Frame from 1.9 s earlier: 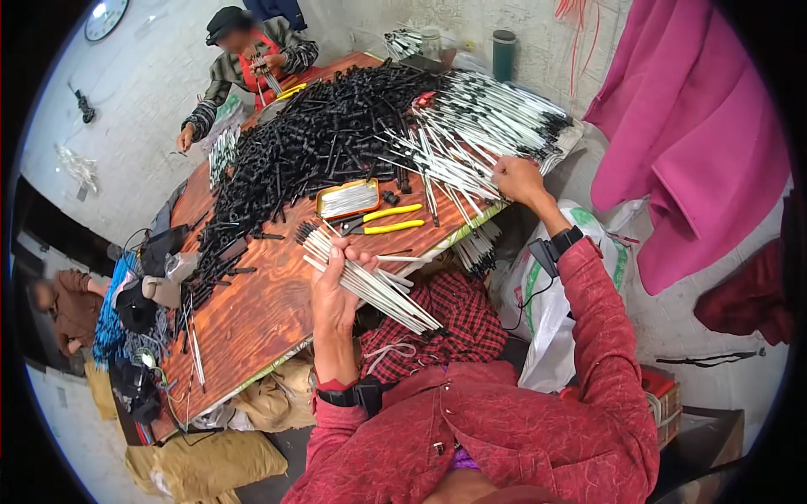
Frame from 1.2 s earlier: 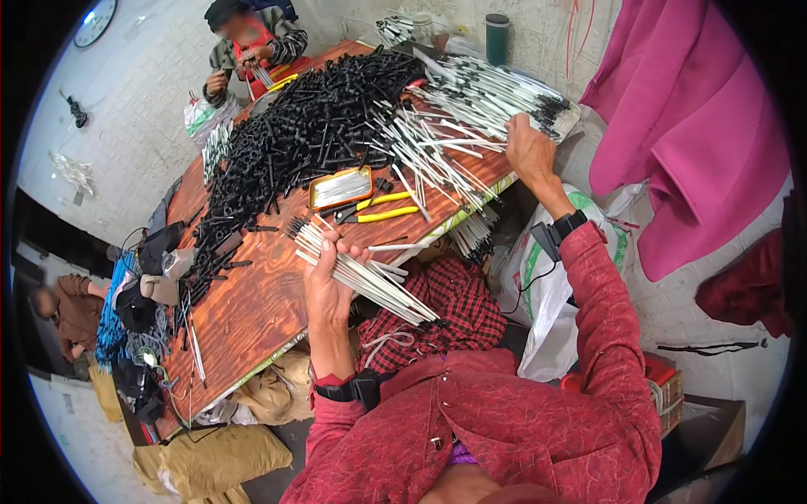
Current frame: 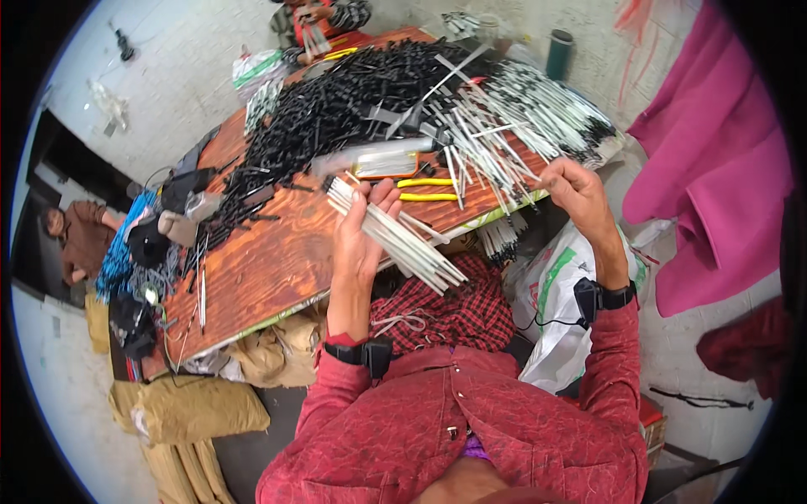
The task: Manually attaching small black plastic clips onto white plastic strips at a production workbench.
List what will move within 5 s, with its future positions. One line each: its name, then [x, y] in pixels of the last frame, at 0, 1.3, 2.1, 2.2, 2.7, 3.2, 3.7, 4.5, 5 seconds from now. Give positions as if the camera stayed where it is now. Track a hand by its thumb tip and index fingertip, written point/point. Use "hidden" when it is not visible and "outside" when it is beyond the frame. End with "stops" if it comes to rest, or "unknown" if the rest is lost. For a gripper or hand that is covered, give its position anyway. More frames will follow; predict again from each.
bundle of white strips with black tips: [393, 234] [363, 230] [374, 225] [382, 229] [407, 267] [384, 245] [384, 246] [392, 237] [377, 236]
white jointed strip with black clips: [474, 131] [432, 156] [408, 205] [413, 217] [413, 245] hidden hidden hidden hidden
white jointed strip with black clips: hidden hidden hidden hidden hidden hidden [510, 91] [408, 194] [431, 142]
left hand: [353, 194]/[365, 183] [328, 197]/[346, 191] [350, 195]/[361, 171] [355, 196]/[368, 172] [381, 219]/[394, 211] [360, 210]/[369, 202] [359, 209]/[366, 200] [362, 196]/[372, 183] [340, 199]/[351, 189]
right hand: [551, 174]/[544, 183] [522, 204]/[510, 201] [475, 243]/[471, 247] [471, 254]/[467, 258] [431, 309]/[423, 277] [502, 162]/[510, 168] [546, 136]/[543, 137] [473, 214]/[468, 202] [500, 192]/[495, 192]

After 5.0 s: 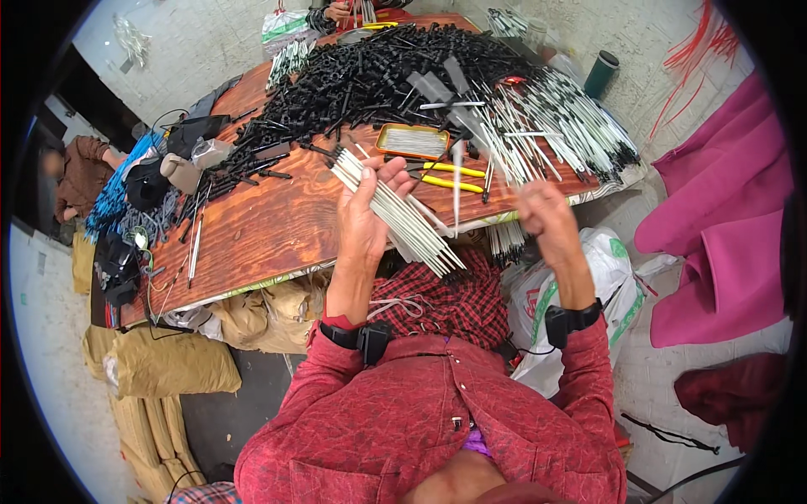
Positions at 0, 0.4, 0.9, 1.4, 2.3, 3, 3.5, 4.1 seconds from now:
bundle of white strips with black tips: [396, 213] [401, 208] [399, 207] [431, 244] [434, 253] [433, 249] [434, 246] [380, 233]
white jointed strip with black clips: [470, 130] [422, 172] [447, 150] [426, 93] [419, 109] [420, 108] [423, 107] [445, 100]
left hand: [366, 168]/[378, 160] [370, 163]/[381, 150] [377, 168]/[393, 154] [445, 217]/[463, 212] [447, 219]/[465, 216] [444, 216]/[462, 216] [448, 217]/[465, 218] [371, 197]/[388, 192]
right hand: [529, 194]/[523, 193] [497, 213]/[501, 204] [498, 212]/[496, 204] [455, 176]/[448, 171] [448, 186]/[442, 182] [448, 185]/[441, 180] [450, 187]/[444, 183] [502, 165]/[474, 187]

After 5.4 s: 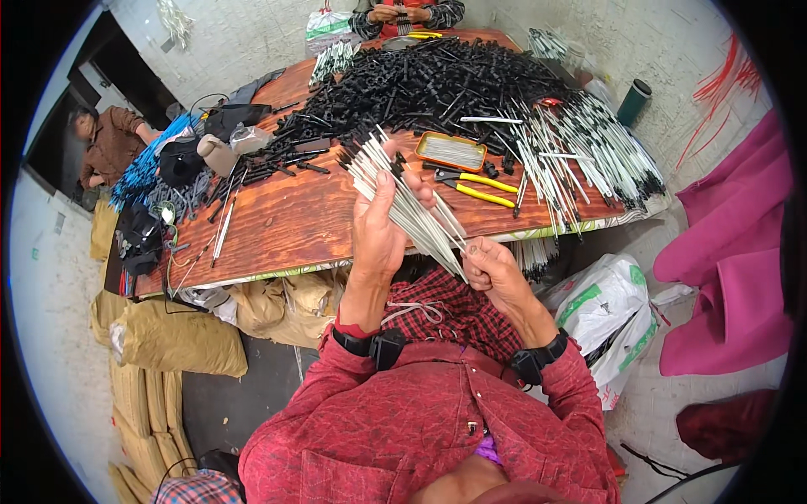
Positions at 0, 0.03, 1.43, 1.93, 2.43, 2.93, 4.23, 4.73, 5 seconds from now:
bundle of white strips with black tips: [406, 209] [404, 209] [400, 292] [385, 298] [391, 297] [384, 283] stops
left hand: [376, 171]/[393, 148] [376, 172]/[393, 149] [407, 274]/[420, 276] [393, 277]/[402, 268] [402, 273]/[411, 265] [389, 266]/[400, 270] [384, 254]/[399, 260] stops
right hand: [470, 249]/[466, 254] [468, 250]/[465, 256] [409, 243]/[387, 231] [379, 252]/[362, 248] [379, 251]/[376, 257] [397, 197]/[393, 194] [445, 146]/[448, 143] [411, 229]/[394, 226] [411, 233]/[394, 229]

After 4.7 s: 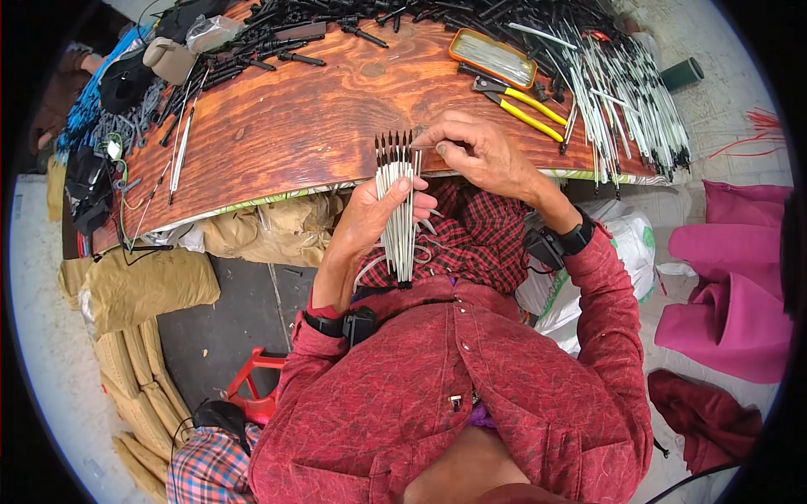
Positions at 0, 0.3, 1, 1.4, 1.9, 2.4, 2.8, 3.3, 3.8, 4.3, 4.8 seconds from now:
thin metal wire: [419, 149] [420, 150] [423, 154] [423, 155] [426, 157] [428, 159] [428, 161] [426, 163] [427, 165] hidden hidden
left hand: [407, 178]/[421, 184] [408, 178]/[422, 184] [410, 180]/[425, 184] [410, 180]/[424, 182] [414, 183]/[428, 185] [415, 185]/[430, 188] [413, 188]/[430, 189] [413, 188]/[430, 189] [418, 189]/[433, 189] [422, 191]/[437, 191] [410, 182]/[438, 191]
right hand: [447, 150]/[423, 143] [446, 154]/[422, 146] [442, 157]/[424, 150] [439, 155]/[422, 148] [439, 156]/[425, 149] [440, 159]/[427, 151] [438, 162]/[422, 156] [436, 160]/[426, 155] [437, 163]/[425, 155] [437, 166]/[417, 159] [435, 168]/[415, 163]

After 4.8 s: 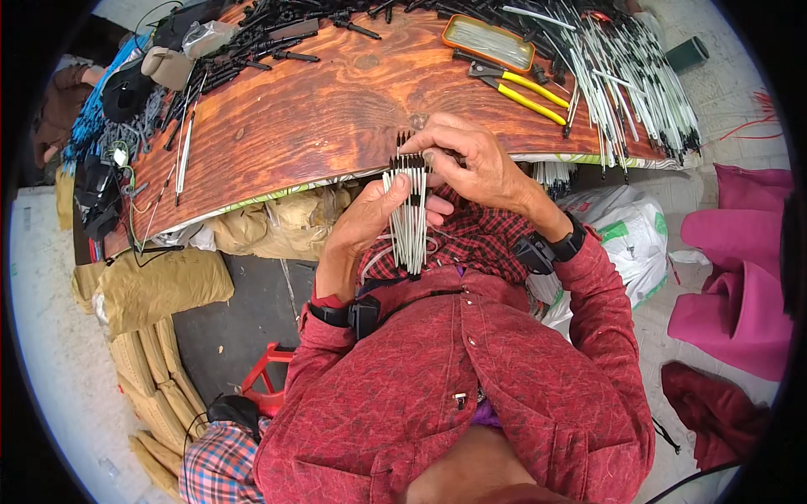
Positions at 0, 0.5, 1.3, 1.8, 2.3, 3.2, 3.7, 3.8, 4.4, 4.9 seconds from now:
bundle of white strips with black tips: [407, 208] [407, 209] [407, 210] [407, 216] [402, 208] [361, 211] [388, 223] [394, 222] [404, 239] [413, 227]
left hand: [407, 171]/[439, 179] [407, 173]/[437, 186] [400, 175]/[438, 193] [419, 197]/[433, 208] [412, 199]/[422, 205] [351, 227]/[369, 230] [390, 225]/[395, 233] [391, 223]/[401, 232] [415, 251]/[422, 252] [421, 232]/[426, 223]
right hand: [432, 157]/[411, 152] [435, 161]/[408, 152] [425, 162]/[405, 155] [400, 169]/[400, 158] [423, 162]/[430, 157] [397, 253]/[393, 220] [410, 263]/[390, 216] [426, 243]/[400, 186] [397, 220]/[373, 206] [398, 208]/[377, 204]

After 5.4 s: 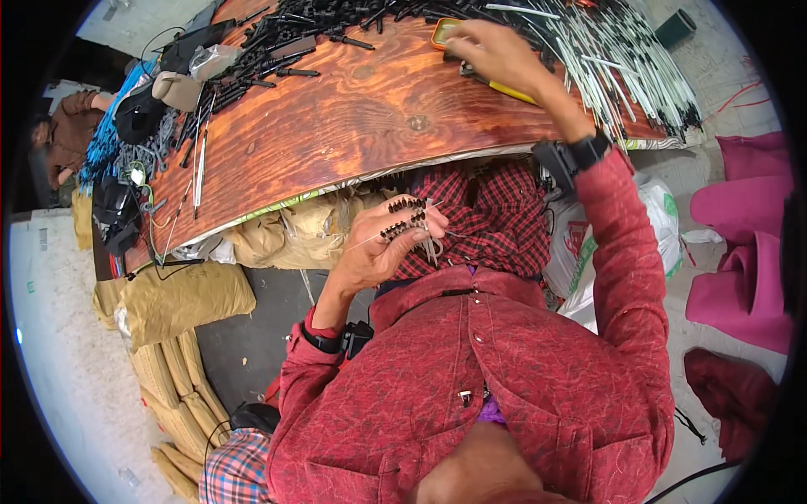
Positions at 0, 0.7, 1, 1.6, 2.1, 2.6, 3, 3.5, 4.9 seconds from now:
thin metal wire: [406, 228] [397, 226] [396, 228] [386, 228] [386, 229] [388, 230] [389, 229] [389, 229] [402, 236]
left hand: [427, 233]/[438, 230] [418, 232]/[429, 232] [422, 233]/[426, 233] [421, 230]/[433, 223] [420, 229]/[435, 217] [424, 230]/[438, 218] [425, 232]/[434, 217] [425, 231]/[429, 214] [436, 236]/[438, 220]
right hand: [456, 44]/[452, 39] [477, 40]/[485, 40] [478, 37]/[483, 35] [451, 114]/[442, 112] [442, 191]/[424, 187] [446, 195]/[427, 189] [444, 196]/[427, 190] [430, 199]/[421, 187] [444, 214]/[439, 200]

